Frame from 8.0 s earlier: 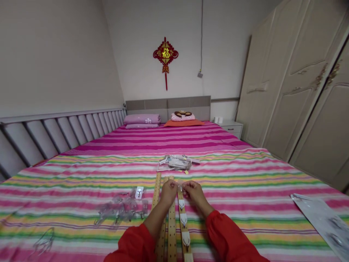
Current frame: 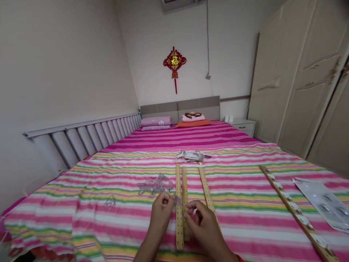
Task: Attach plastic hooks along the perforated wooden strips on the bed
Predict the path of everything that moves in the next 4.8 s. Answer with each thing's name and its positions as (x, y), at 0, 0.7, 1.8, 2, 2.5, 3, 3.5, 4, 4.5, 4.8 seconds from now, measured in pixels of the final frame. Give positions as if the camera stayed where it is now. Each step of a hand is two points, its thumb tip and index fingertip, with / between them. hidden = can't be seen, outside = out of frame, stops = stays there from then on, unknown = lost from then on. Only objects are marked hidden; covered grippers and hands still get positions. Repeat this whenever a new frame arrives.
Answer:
clear adhesive hook: (177, 201) (186, 203) (208, 229) (212, 238) (222, 249) (225, 257) (218, 250) (222, 238) (220, 237) (221, 240)
left hand: (174, 194)/(169, 204) (165, 202)/(164, 204) (151, 211)/(152, 201) (176, 214)/(177, 211) (211, 234)/(215, 245) (216, 252)/(217, 248) (213, 242)/(211, 240) (216, 228)/(212, 227) (212, 228)/(213, 228) (212, 230)/(213, 231)
right hand: (186, 213)/(186, 210) (194, 206)/(195, 209) (225, 241)/(213, 233) (228, 241)/(222, 241) (233, 245)/(233, 250) (235, 261)/outside (232, 253)/outside (228, 241)/(231, 251) (227, 242)/(231, 250) (227, 243)/(233, 252)

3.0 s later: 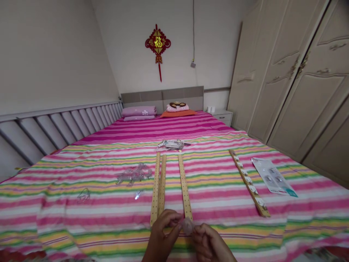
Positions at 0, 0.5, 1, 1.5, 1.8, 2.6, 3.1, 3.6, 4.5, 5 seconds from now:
clear adhesive hook: (187, 226) (182, 222) (188, 212) (188, 212) (188, 214) (188, 217) stops
clear adhesive hook: (139, 194) (139, 194) (139, 194) (139, 194) (139, 194) (139, 194) (139, 194) (139, 194) (144, 201) (171, 206)
left hand: (181, 224)/(183, 220) (179, 216)/(179, 215) (185, 205)/(183, 204) (183, 205)/(184, 206) (183, 207)/(184, 207) (185, 206)/(181, 209) (184, 204)/(182, 210) (160, 192)/(163, 196) (143, 204)/(147, 203) (164, 211)/(168, 209)
right hand: (196, 228)/(198, 234) (194, 222)/(194, 233) (192, 213)/(195, 220) (194, 215)/(196, 220) (194, 215)/(198, 221) (191, 211)/(196, 223) (188, 207)/(196, 219) unknown

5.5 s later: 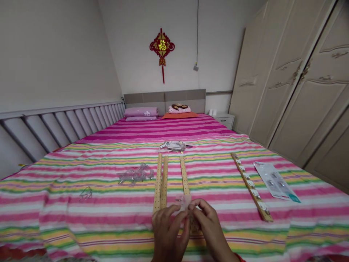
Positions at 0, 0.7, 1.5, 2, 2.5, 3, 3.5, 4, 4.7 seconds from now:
clear adhesive hook: (185, 203) (190, 197) (188, 197) stops
clear adhesive hook: hidden hidden hidden hidden hidden hidden hidden (137, 177) (145, 186)
left hand: (181, 216)/(184, 211) (188, 196)/(187, 195) (185, 197)/(185, 195) (186, 198)/(187, 196) (187, 201)/(188, 196) (149, 176)/(151, 175) (146, 176)/(148, 176) (142, 180)/(142, 180) (142, 196)/(144, 191)
right hand: (190, 205)/(191, 210) (192, 190)/(194, 192) (188, 191)/(190, 191) (187, 191)/(190, 191) (186, 189)/(192, 192) (189, 183)/(193, 192) (189, 183)/(193, 191) (189, 182)/(194, 191) (145, 186)/(147, 195)

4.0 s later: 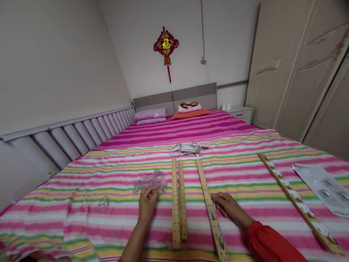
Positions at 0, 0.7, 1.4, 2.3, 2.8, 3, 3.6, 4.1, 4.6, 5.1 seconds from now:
clear adhesive hook: (152, 186) (160, 199) (162, 199) (183, 209) (199, 226) (206, 230) (213, 213) (221, 230) (226, 261) (218, 213)
left hand: (157, 190)/(157, 189) (159, 210)/(160, 205) (156, 203)/(158, 201) (161, 197)/(158, 195) (190, 219)/(194, 219) (196, 223)/(200, 225) (207, 212)/(204, 217) (214, 228)/(209, 232) (216, 253)/(215, 257) (209, 203)/(209, 203)
right hand: (212, 193)/(218, 203) (162, 200)/(164, 210) (169, 208)/(169, 213) (185, 210)/(190, 217) (208, 228)/(217, 234) (213, 227)/(217, 235) (221, 228)/(214, 219) (222, 220)/(215, 215) (225, 241)/(222, 249) (225, 215)/(227, 218)

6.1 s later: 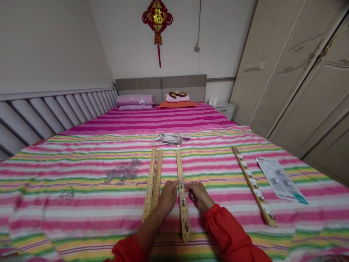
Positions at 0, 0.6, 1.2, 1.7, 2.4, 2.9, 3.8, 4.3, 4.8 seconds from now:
clear adhesive hook: (140, 186) (140, 186) (140, 186) (140, 186) (140, 186) (134, 179) (172, 195) (164, 241) (175, 235)
left hand: (175, 186)/(182, 181) (177, 186)/(183, 181) (179, 185)/(183, 183) (163, 181)/(166, 175) (132, 186)/(134, 185) (134, 183)/(135, 184) (166, 199)/(164, 204) (162, 237)/(158, 236) (169, 231)/(166, 235)
right hand: (185, 184)/(188, 188) (185, 184)/(188, 188) (183, 184)/(181, 178) (187, 183)/(185, 179) (186, 194)/(186, 194) (180, 204)/(181, 206) (180, 207)/(179, 206) (176, 226)/(170, 223) (176, 229)/(175, 237)

